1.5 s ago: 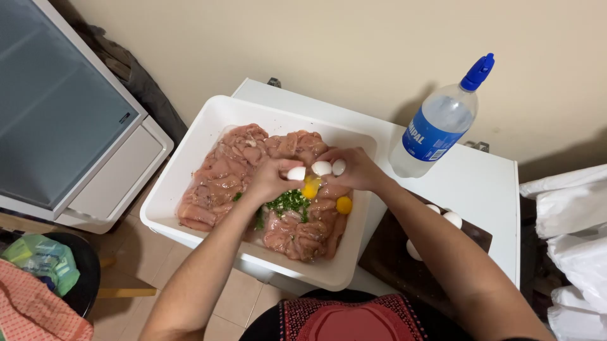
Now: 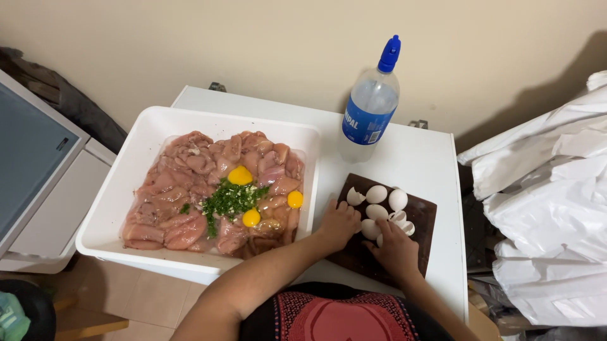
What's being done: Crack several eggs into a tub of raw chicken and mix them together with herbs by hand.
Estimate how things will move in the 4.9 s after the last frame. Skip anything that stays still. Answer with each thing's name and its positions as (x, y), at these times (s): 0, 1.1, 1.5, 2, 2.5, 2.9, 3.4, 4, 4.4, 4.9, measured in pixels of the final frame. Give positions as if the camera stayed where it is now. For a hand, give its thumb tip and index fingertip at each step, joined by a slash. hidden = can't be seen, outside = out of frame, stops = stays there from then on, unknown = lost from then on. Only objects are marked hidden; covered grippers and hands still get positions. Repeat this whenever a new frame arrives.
white egg: (382, 239) (265, 172) (287, 174) (284, 175) (289, 162) (289, 142) (275, 172) (398, 190) (424, 216) (418, 213)
white egg: (370, 228) (261, 191) (259, 188) (259, 170) (249, 164) (253, 172) (258, 184) (367, 236) (367, 231) (367, 231)
left hand: (357, 227)/(351, 219) (242, 180)/(265, 175) (264, 183)/(268, 173) (260, 174)/(259, 160) (248, 174)/(246, 155) (233, 177)/(241, 166) (269, 197)/(254, 179) (366, 240)/(369, 223) (379, 230)/(378, 212) (378, 222)/(378, 212)
right hand: (367, 243)/(377, 222) (265, 188)/(256, 157) (285, 173)/(281, 161) (265, 174)/(263, 166) (280, 169)/(280, 159) (278, 146)/(272, 127) (260, 181)/(268, 170) (382, 196)/(388, 191) (406, 214)/(414, 208) (414, 211)/(420, 205)

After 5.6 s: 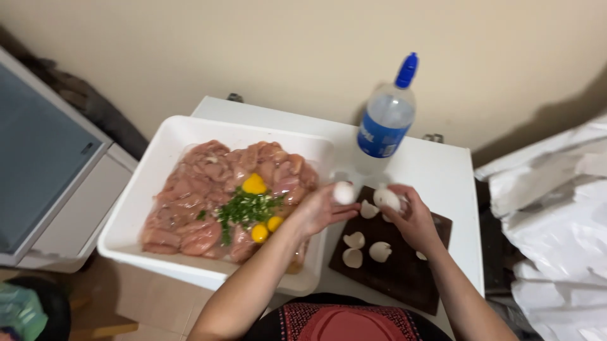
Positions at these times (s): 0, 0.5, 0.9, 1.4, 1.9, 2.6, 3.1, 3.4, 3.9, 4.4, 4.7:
white egg: (387, 200) (257, 182) (273, 167) (257, 161) (236, 141) (256, 145) (269, 148) (251, 177) (257, 178) (371, 218) (379, 228)
white egg: (344, 193) (268, 192) (260, 193) (241, 165) (217, 146) (220, 156) (222, 163) (223, 167) (241, 189) (229, 200) (259, 201)
left hand: (337, 185)/(351, 190) (262, 175)/(278, 176) (265, 178)/(269, 176) (269, 170)/(266, 152) (244, 149)/(241, 137) (216, 160)/(216, 153) (205, 162)/(200, 158) (237, 175)/(235, 159) (261, 176)/(257, 177) (244, 194)/(245, 191) (269, 188)/(273, 190)
right hand: (384, 210)/(392, 190) (279, 196)/(277, 171) (290, 169)/(291, 150) (274, 170)/(268, 152) (257, 151)/(246, 133) (265, 136)/(244, 122) (271, 158)/(259, 138) (271, 199)/(269, 182) (263, 196)/(263, 161) (370, 232)/(381, 207) (383, 238)/(388, 217)

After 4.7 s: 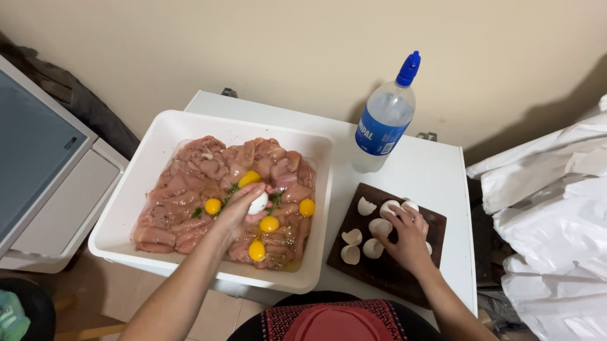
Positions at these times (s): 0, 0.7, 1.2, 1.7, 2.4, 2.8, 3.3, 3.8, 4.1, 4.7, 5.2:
white egg: (257, 203) (264, 207) (270, 196) (268, 190) (273, 175) (269, 155) (264, 146) (265, 120) (266, 105) (274, 183) (371, 206)
white egg: (390, 208) (381, 183) (270, 184) (279, 168) (291, 166) (292, 147) (287, 136) (275, 129) (284, 151) (299, 188) (420, 200)
left hand: (266, 189)/(269, 191) (246, 193)/(265, 191) (240, 172)/(275, 174) (250, 175)/(270, 176) (269, 179)/(266, 165) (269, 159)/(267, 143) (267, 151)/(264, 138) (239, 153)/(237, 146) (215, 164)/(215, 152) (274, 192)/(263, 174) (362, 211)/(375, 190)
right hand: (380, 236)/(385, 215) (383, 194)/(374, 175) (274, 191)/(270, 167) (282, 175)/(282, 156) (278, 184)/(277, 168) (276, 163)/(278, 150) (276, 150)/(274, 140) (276, 137)/(263, 119) (277, 118)/(255, 107) (287, 189)/(285, 179) (400, 204)/(407, 195)

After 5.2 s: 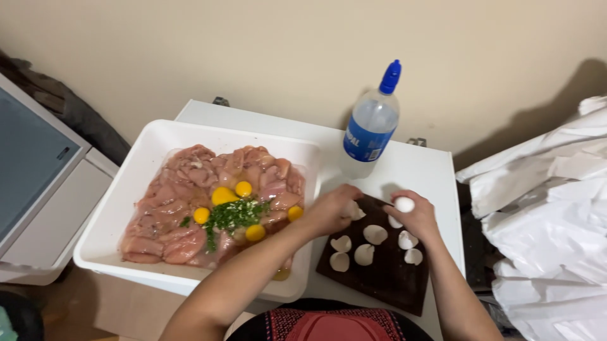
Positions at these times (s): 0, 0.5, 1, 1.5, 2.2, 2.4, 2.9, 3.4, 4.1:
white egg: (356, 210) hidden hidden hidden hidden hidden hidden hidden (384, 217)
white egg: (404, 204) (417, 225) (420, 221) (309, 163) (271, 163) (263, 163) (231, 139) (240, 161) (253, 193)
white egg: (395, 221) (393, 215) (397, 202) (288, 185) (242, 178) (234, 162) (204, 144) (214, 159) (230, 185)
left hand: (348, 216)/(359, 195) (383, 220)/(393, 206) (393, 209)/(400, 194) (261, 164)/(299, 176) (253, 186)/(254, 167) (240, 168)/(238, 149) (200, 152)/(202, 144) (178, 165)/(181, 158) (240, 191)/(233, 172)
right hand: (385, 208)/(393, 199) (432, 225)/(413, 213) (431, 221)/(423, 210) (311, 179)/(311, 149) (268, 171)/(265, 160) (242, 171)/(239, 154) (219, 152)/(214, 138) (206, 130)/(175, 126) (231, 202)/(244, 180)

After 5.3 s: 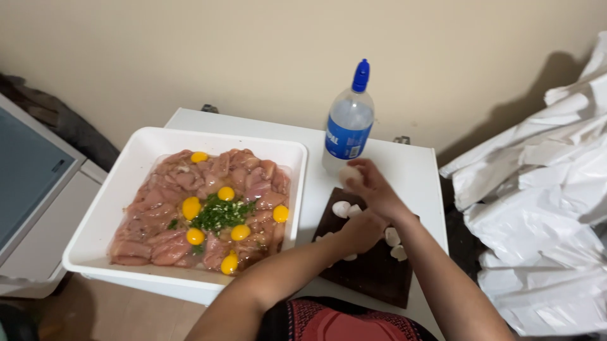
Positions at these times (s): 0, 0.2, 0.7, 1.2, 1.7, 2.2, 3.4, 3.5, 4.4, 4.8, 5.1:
white egg: (351, 176) (317, 185) (291, 207) (296, 213) (336, 177) (325, 185) (411, 206) (411, 206) (405, 203) (341, 182) (258, 198)
left hand: (383, 233)/(381, 225) (324, 255)/(328, 230) (235, 242)/(225, 224) (236, 236)/(228, 221) (238, 234)/(230, 220) (243, 233)/(237, 223) (253, 240)/(248, 230) (257, 241)/(251, 230) (255, 241)/(250, 231) (262, 228)/(261, 213) (259, 207)/(260, 182)
right hand: (349, 179)/(348, 163) (315, 193)/(312, 174) (292, 219)/(279, 201) (298, 224)/(284, 208) (326, 182)/(327, 166) (316, 191)/(315, 175) (399, 204)/(406, 190) (401, 207)/(406, 191) (397, 205)/(403, 191) (340, 179)/(331, 170) (257, 188)/(243, 187)

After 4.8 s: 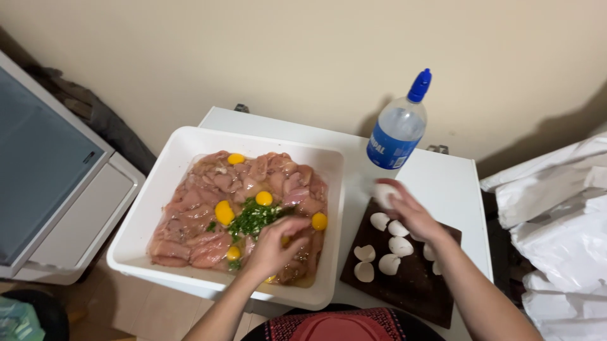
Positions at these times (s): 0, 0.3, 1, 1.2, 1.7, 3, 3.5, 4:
white egg: (384, 195) (299, 207) (295, 192) (294, 185) (300, 233) (420, 278) stops
white plastic tub: (231, 215) (231, 215) (231, 215) (231, 215) (231, 215) (242, 212) (241, 199) (241, 199)
raw chicken pieces: (239, 218) (239, 218) (239, 218) (239, 218) (239, 218) (242, 214) (240, 199) (244, 202)
chopped green herbs: (252, 219) (252, 219) (252, 219) (252, 219) (252, 219) (247, 212) (236, 183) (238, 190)
left hand: (306, 241)/(305, 225) (304, 219)/(307, 193) (248, 216)/(260, 200) (242, 216)/(252, 199) (306, 235)/(299, 220) (234, 222)/(244, 205) (254, 244)/(270, 213) (224, 231)/(232, 200)
right hand: (390, 195)/(378, 184) (302, 198)/(286, 196) (296, 206)/(292, 186) (302, 199)/(285, 171) (297, 250)/(307, 222) (284, 268)/(276, 238) (271, 204)/(270, 180) (256, 216)/(261, 191)

